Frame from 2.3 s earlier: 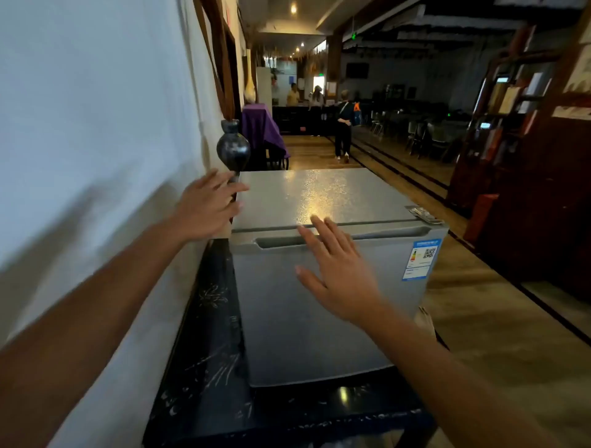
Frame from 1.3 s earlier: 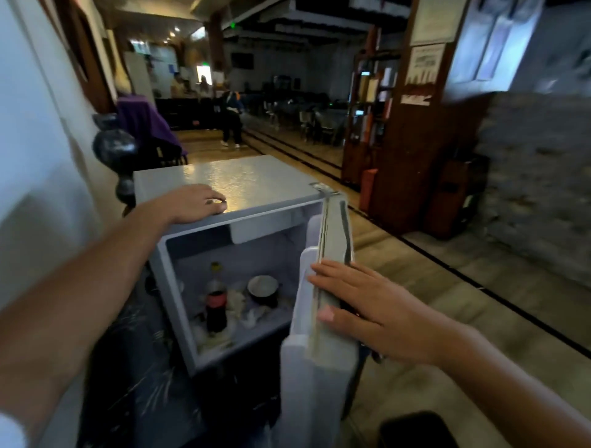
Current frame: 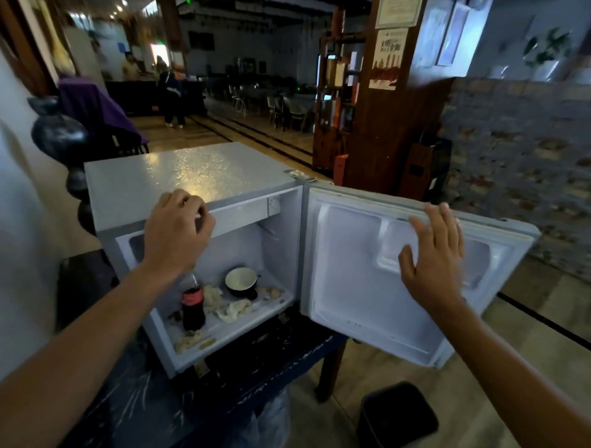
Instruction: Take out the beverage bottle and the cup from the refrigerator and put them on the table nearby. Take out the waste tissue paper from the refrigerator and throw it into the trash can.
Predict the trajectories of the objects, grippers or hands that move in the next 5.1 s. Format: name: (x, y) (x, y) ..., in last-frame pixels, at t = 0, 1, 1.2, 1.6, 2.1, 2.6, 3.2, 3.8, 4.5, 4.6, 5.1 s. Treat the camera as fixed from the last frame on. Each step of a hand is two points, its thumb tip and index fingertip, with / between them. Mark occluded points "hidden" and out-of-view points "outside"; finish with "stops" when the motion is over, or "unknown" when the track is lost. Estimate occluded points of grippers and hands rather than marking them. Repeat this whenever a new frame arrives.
grey mini fridge door: (406, 272) (354, 265) stops
cola bottle with yellow cap: (192, 301) (196, 280) (198, 280) (193, 295) (95, 405) (76, 409) (63, 416) (68, 415) stops
black cup with white inside: (242, 283) (241, 277) (239, 276) (239, 272) (187, 378) (142, 389) (136, 392) (130, 393) stops
left hand: (204, 209)/(197, 212) (206, 284)/(179, 271) (206, 283)/(183, 269) (203, 298)/(177, 288) (113, 405)/(75, 390) (96, 406)/(52, 400) (80, 414)/(36, 403) (96, 439)/(71, 440) (200, 352)/(199, 320) (199, 361)/(198, 324) (192, 311)/(199, 298)
right hand: (406, 247)/(416, 219) (254, 300)/(261, 303) (249, 289)/(250, 301) (254, 288)/(251, 297) (212, 391)/(210, 404) (155, 403)/(156, 415) (148, 410)/(148, 420) (185, 390)/(182, 381) (265, 299)/(267, 290) (269, 301)/(271, 295) (242, 290)/(241, 286)

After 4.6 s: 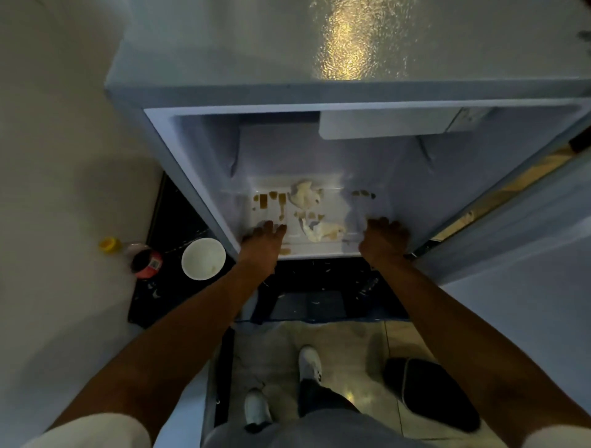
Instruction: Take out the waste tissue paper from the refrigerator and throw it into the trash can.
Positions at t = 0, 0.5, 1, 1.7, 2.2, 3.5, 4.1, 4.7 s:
crumpled stained tissue: (305, 194) (305, 194) (314, 195) (304, 204) (295, 219) outside outside outside
crumpled white tissue: (321, 230) (321, 230) (312, 227) (323, 233) (352, 235) outside outside outside
left hand: (266, 266)/(280, 226) (277, 211)/(291, 198) (309, 194)/(314, 190) (301, 210)/(301, 201) (302, 226)/(300, 214) outside outside outside
right hand: (369, 241)/(376, 233) (342, 217)/(344, 209) (321, 243)/(318, 237) (326, 248)/(330, 234) (353, 249)/(358, 232) outside outside outside

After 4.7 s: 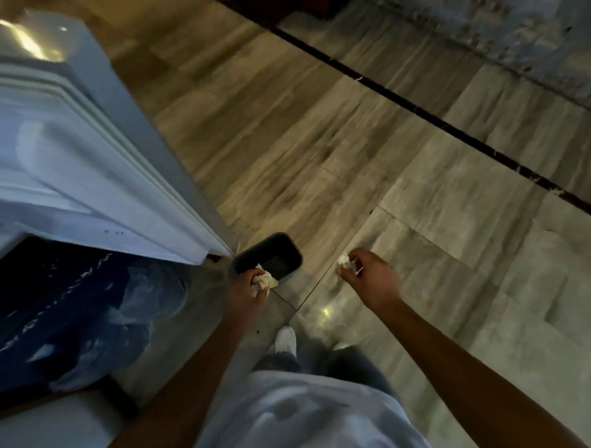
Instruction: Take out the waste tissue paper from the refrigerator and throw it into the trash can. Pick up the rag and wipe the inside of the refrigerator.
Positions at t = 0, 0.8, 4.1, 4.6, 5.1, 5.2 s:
crumpled stained tissue: (264, 281) (272, 268) hidden hidden hidden hidden
crumpled white tissue: (346, 263) (315, 241) hidden hidden hidden hidden
left hand: (266, 288)/(265, 274) (277, 272)/(270, 267) unknown
right hand: (338, 268)/(349, 260) (316, 246)/(317, 238) unknown

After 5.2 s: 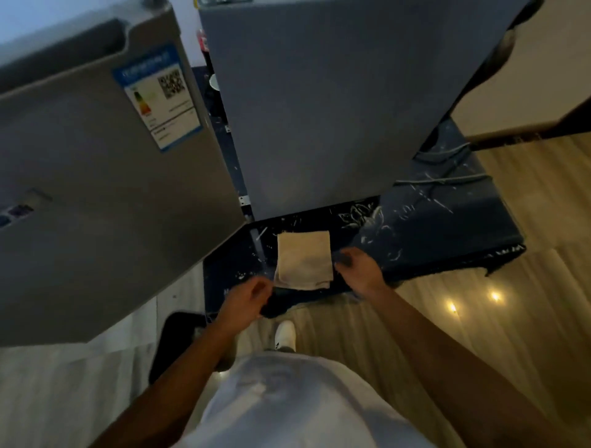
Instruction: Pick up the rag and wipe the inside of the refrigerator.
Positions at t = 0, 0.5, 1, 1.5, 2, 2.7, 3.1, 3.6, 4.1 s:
beige folded rag: (304, 260) (308, 260) (299, 257) (210, 346) outside outside outside outside outside
left hand: (267, 292)/(271, 292) (296, 252)/(295, 234) (286, 266)/(282, 257) (186, 356)/(176, 350) outside outside outside outside outside
right hand: (336, 262)/(339, 255) (325, 256)/(330, 232) (310, 252)/(321, 248) (209, 324)/(202, 322) outside outside outside outside outside

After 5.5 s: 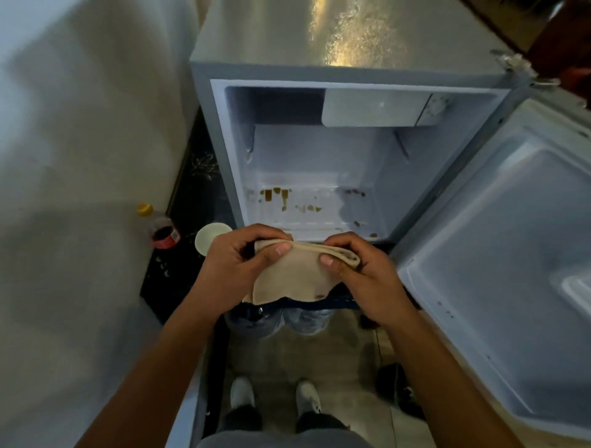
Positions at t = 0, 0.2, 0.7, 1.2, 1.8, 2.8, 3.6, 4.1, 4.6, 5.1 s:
beige folded rag: (295, 272) (288, 244) (346, 198) (359, 223) (301, 200) (281, 207) (281, 202) (303, 208) (319, 211) (313, 162)
left hand: (285, 246)/(291, 240) (272, 208)/(276, 203) (263, 65)/(262, 39) (264, 67)/(265, 38) (262, 69)/(263, 39) (242, 76)/(246, 50) (242, 76)/(246, 51) (243, 73)/(248, 50) (239, 74)/(244, 50) (236, 74)/(238, 51)
right hand: (324, 258)/(321, 253) (312, 232)/(304, 223) (339, 200)/(336, 205) (339, 234)/(350, 232) (286, 222)/(287, 216) (267, 241)/(266, 222) (269, 234)/(266, 216) (284, 234)/(286, 216) (304, 218)/(310, 209) (320, 162)/(324, 152)

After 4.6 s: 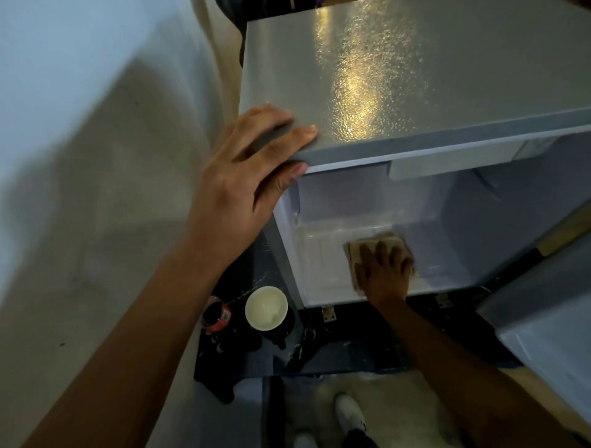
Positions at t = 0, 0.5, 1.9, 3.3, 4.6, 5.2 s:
beige folded rag: (379, 258) (369, 209) (407, 179) (334, 283) (334, 384) outside
left hand: (295, 156)/(297, 125) (292, 157)/(290, 127) (291, 162)/(292, 130) (291, 168)/(291, 140) (344, 404)/(342, 370) outside
right hand: (363, 269)/(367, 255) (378, 209)/(381, 197) (407, 189)/(434, 170) (327, 322)/(318, 300) (332, 380)/(360, 337) outside

